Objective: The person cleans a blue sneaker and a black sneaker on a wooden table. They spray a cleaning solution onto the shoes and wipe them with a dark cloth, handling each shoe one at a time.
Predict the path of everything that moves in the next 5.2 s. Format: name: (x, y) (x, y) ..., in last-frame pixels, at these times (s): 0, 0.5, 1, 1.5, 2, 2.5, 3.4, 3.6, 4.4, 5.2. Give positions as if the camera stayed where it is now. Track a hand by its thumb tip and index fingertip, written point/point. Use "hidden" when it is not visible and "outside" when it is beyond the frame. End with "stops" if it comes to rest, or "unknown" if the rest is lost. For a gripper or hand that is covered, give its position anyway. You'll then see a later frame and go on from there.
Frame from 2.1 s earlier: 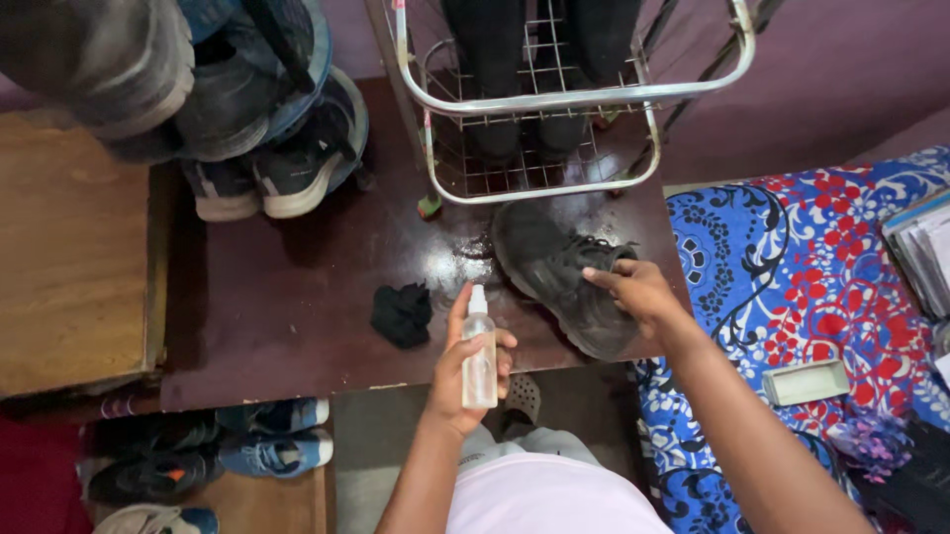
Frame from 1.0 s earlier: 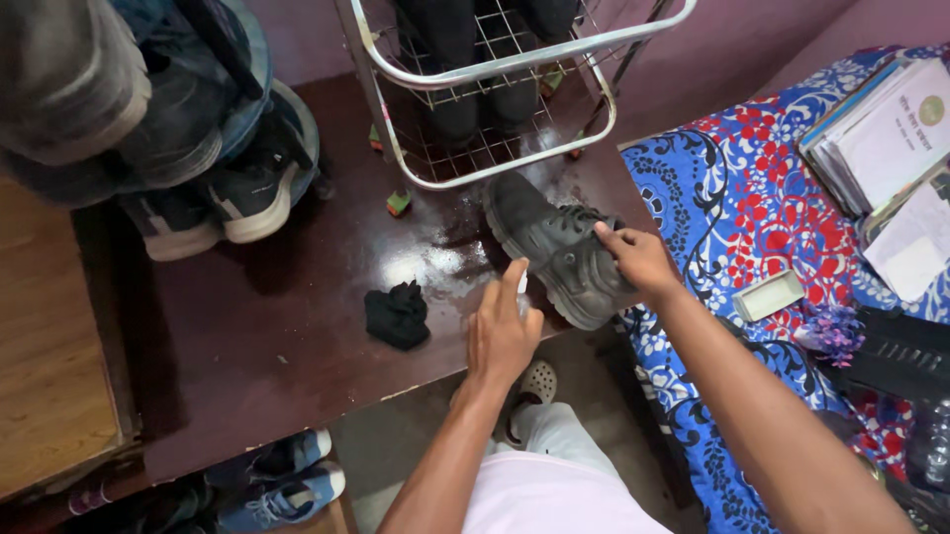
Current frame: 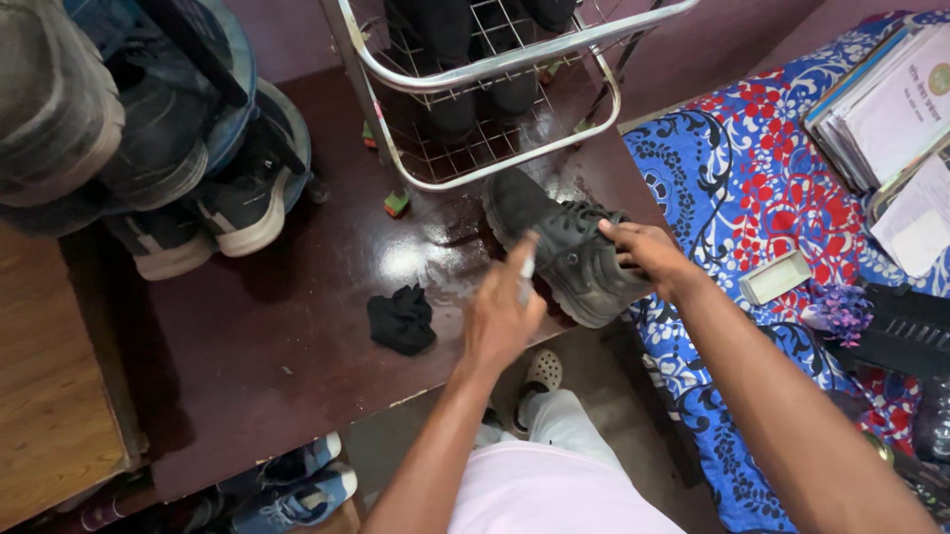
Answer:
clear spray bottle: (524, 285) (460, 277) (470, 288) (478, 317) (502, 333) (499, 315) (486, 314) (509, 314) (535, 273) (539, 288)
black lace-up sneaker: (564, 248) (556, 250) (549, 254) (559, 266) (562, 265) (569, 264) (563, 271) (571, 279) (582, 281) (581, 279)
left hand: (531, 298)/(528, 240) (473, 277)/(450, 228) (483, 298)/(469, 244) (486, 327)/(484, 271) (503, 347)/(514, 295) (503, 328)/(507, 271) (495, 330)/(491, 272) (522, 329)/(520, 270) (542, 288)/(548, 229) (550, 302)/(548, 244)
right hand: (603, 225)/(600, 242) (592, 243)/(592, 241) (590, 264)/(591, 246) (579, 235)/(585, 222) (574, 232)/(586, 225) (572, 218)/(584, 228) (581, 238)/(581, 239) (604, 248)/(592, 240) (624, 257)/(615, 251) (622, 257)/(608, 245)

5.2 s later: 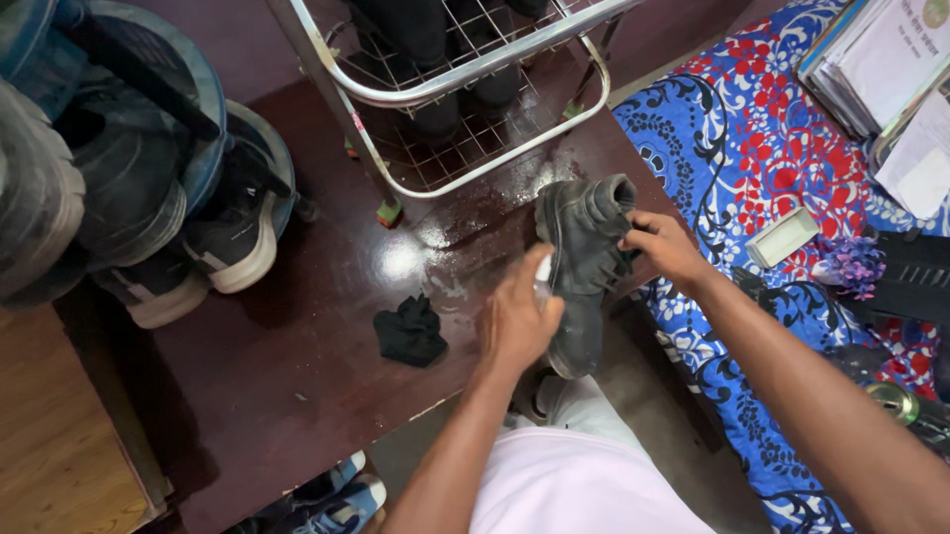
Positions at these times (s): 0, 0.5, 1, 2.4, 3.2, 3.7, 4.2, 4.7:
clear spray bottle: (542, 286) (524, 270) (509, 265) (465, 285) (494, 318) (476, 304) (494, 263) (477, 302)
black lace-up sneaker: (583, 267) (576, 267) (574, 276) (545, 238) (582, 264) (582, 270) (578, 269) (550, 241)
left hand: (555, 299)/(546, 240) (536, 280)/(523, 222) (522, 274)/(502, 213) (484, 291)/(454, 236) (511, 326)/(492, 274) (495, 311)/(478, 263) (511, 278)/(508, 223) (495, 308)/(468, 260)
right hand: (623, 239)/(608, 229) (609, 236)/(601, 227) (571, 234)/(585, 221) (574, 259)/(561, 240) (624, 300)/(606, 288) (630, 302)/(605, 290) (612, 303)/(594, 293) (571, 269)/(576, 260)

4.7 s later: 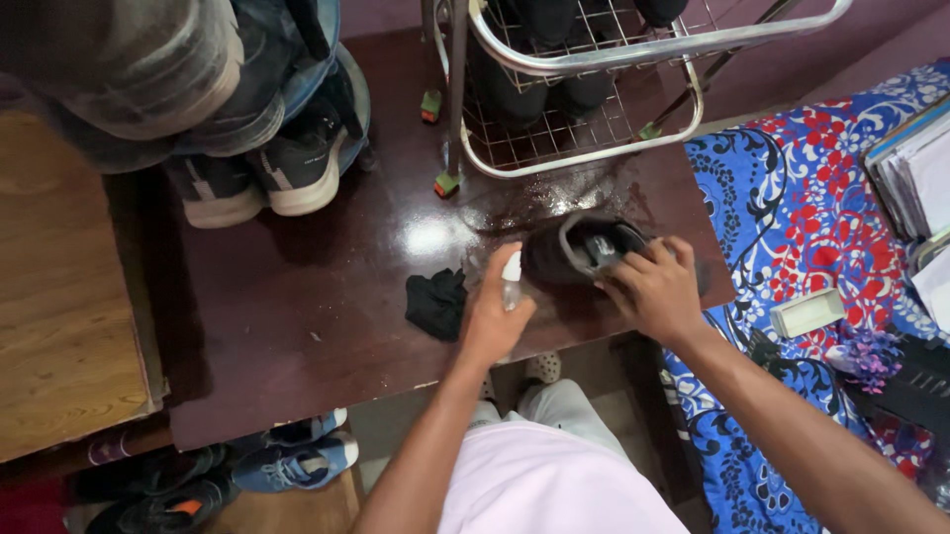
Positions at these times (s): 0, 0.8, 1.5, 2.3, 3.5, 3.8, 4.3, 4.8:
clear spray bottle: (511, 291) (571, 286) (578, 262) (551, 267) (469, 300) (367, 272) (369, 284) (368, 273)
black lace-up sneaker: (594, 252) (628, 253) (635, 234) (604, 253) (587, 245) (585, 240) (587, 244) (600, 245)
left hand: (526, 301)/(513, 249) (578, 297)/(577, 245) (587, 273)/(577, 219) (567, 274)/(544, 226) (486, 304)/(440, 248) (385, 272)/(343, 234) (387, 284)/(347, 254) (429, 311)/(383, 303)
right hand: (607, 284)/(614, 277) (664, 185)/(659, 186) (655, 241)/(668, 226) (633, 249)/(632, 257) (624, 238)/(610, 246) (600, 247)/(601, 251) (608, 260)/(612, 259) (611, 259)/(610, 252)

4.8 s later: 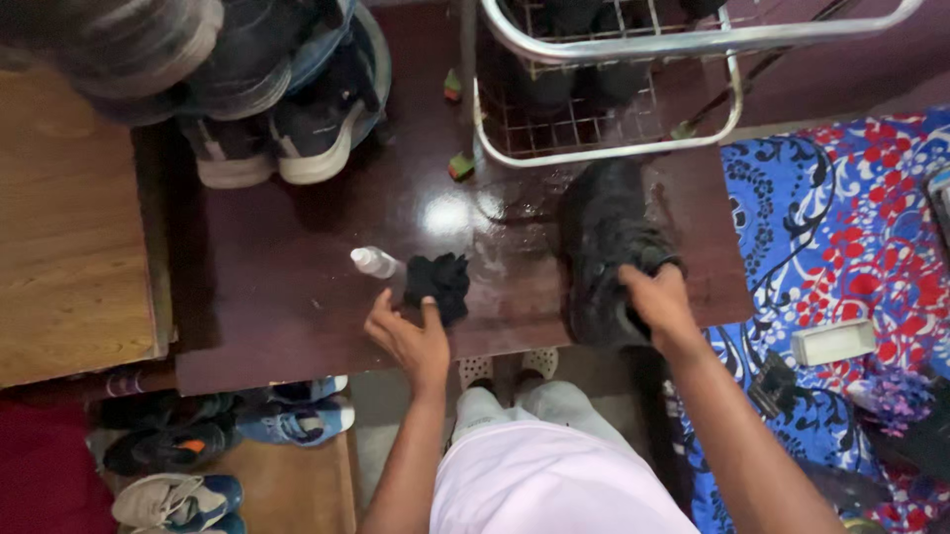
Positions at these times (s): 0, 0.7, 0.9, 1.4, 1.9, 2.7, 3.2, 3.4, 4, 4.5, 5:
black lace-up sneaker: (613, 252) (607, 273) (620, 278) (601, 267) (602, 272) (602, 266) (592, 267) (591, 268) (611, 271) (603, 274) (604, 256)
crumpled black cloth: (438, 286) (527, 235) (563, 219) (562, 280) (546, 184) (543, 180) (511, 242) (574, 313) (605, 234) (577, 216) (620, 292)
left hand: (429, 300)/(385, 288) (537, 254)/(519, 229) (572, 241)/(561, 209) (573, 304)/(573, 264) (543, 194)/(537, 161) (543, 192)/(528, 160) (520, 256)/(506, 250) (572, 311)/(552, 297) (606, 246)/(601, 226) (582, 235)/(586, 209) (622, 305)/(610, 291)
right hand: (622, 269)/(623, 260) (601, 299)/(640, 286) (601, 289)/(637, 289) (604, 289)/(633, 294) (597, 286)/(628, 297) (596, 282)/(620, 289) (602, 279)/(619, 289) (608, 283)/(617, 287) (627, 270)/(630, 293) (637, 271)/(637, 291) (655, 267)/(634, 287)

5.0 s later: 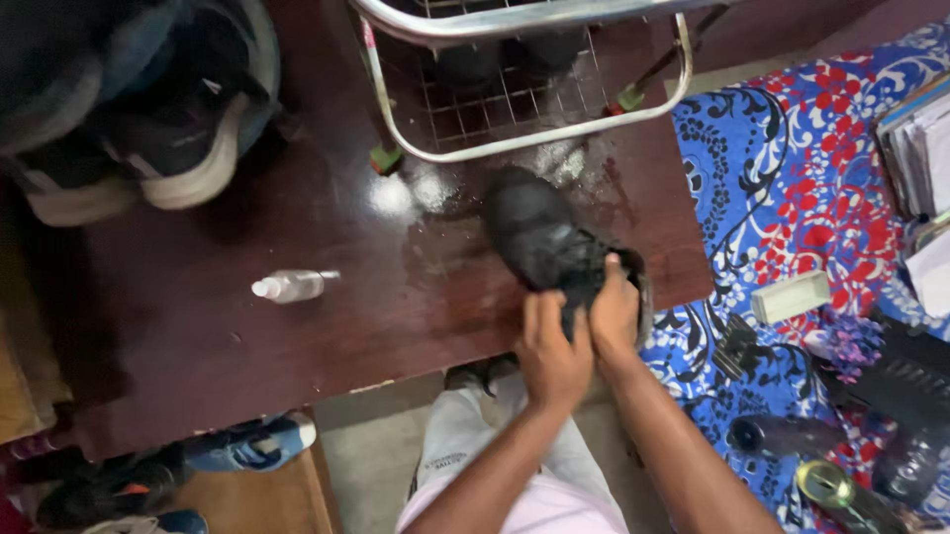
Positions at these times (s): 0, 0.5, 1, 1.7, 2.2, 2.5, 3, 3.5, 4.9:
black lace-up sneaker: (558, 249) (542, 258) (555, 246) (588, 248) (625, 252) (623, 263) (608, 246) (597, 241) (584, 262)
crumpled black cloth: (574, 301) (503, 223) (563, 310) (572, 348) (590, 203) (568, 340) (559, 269) (579, 253) (588, 147)
left hand: (578, 317)/(563, 302) (511, 222)/(497, 208) (572, 325)/(562, 302) (585, 363)/(580, 337) (603, 223)/(594, 198) (580, 358)/(580, 324) (571, 289)/(573, 253) (587, 285)/(591, 245) (574, 175)/(583, 131)
right hand: (613, 260)/(593, 278) (561, 260)/(539, 277) (603, 250)/(566, 258) (636, 247)/(596, 249) (700, 254)/(637, 244) (663, 264)/(635, 264) (627, 263)/(610, 272) (615, 271)/(604, 271) (602, 280)/(599, 292)

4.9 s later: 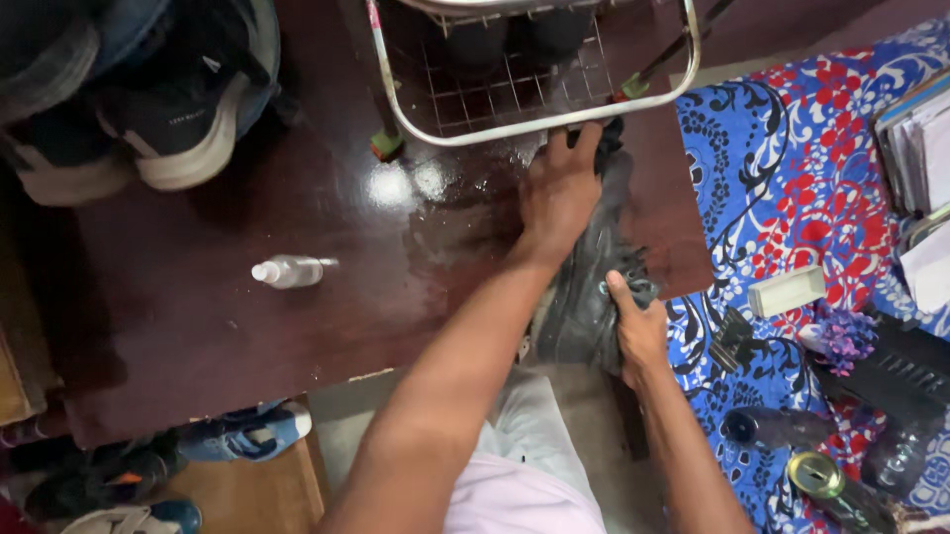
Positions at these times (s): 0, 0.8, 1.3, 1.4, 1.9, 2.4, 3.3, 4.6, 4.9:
black lace-up sneaker: (594, 260) (582, 261) (564, 260) (555, 248) (546, 274) (560, 292) (528, 296) (542, 279) (546, 288)
crumpled black cloth: (601, 142) (564, 209) (589, 317) (589, 267) (559, 337) (564, 197) (506, 234) (513, 293) (552, 378)
left hand: (586, 172)/(596, 126) (575, 240)/(572, 199) (584, 345)/(594, 313) (577, 294)/(592, 261) (571, 350)/(569, 325) (582, 228)/(586, 220) (503, 263)/(513, 232) (529, 298)/(514, 277) (550, 416)/(554, 392)
right hand: (612, 278)/(608, 290) (604, 295)/(590, 294) (631, 289)/(578, 285) (608, 285)/(567, 294) (614, 298)/(563, 293) (599, 296)/(564, 317) (500, 340)/(534, 359) (553, 298)/(547, 301) (602, 297)/(542, 303)

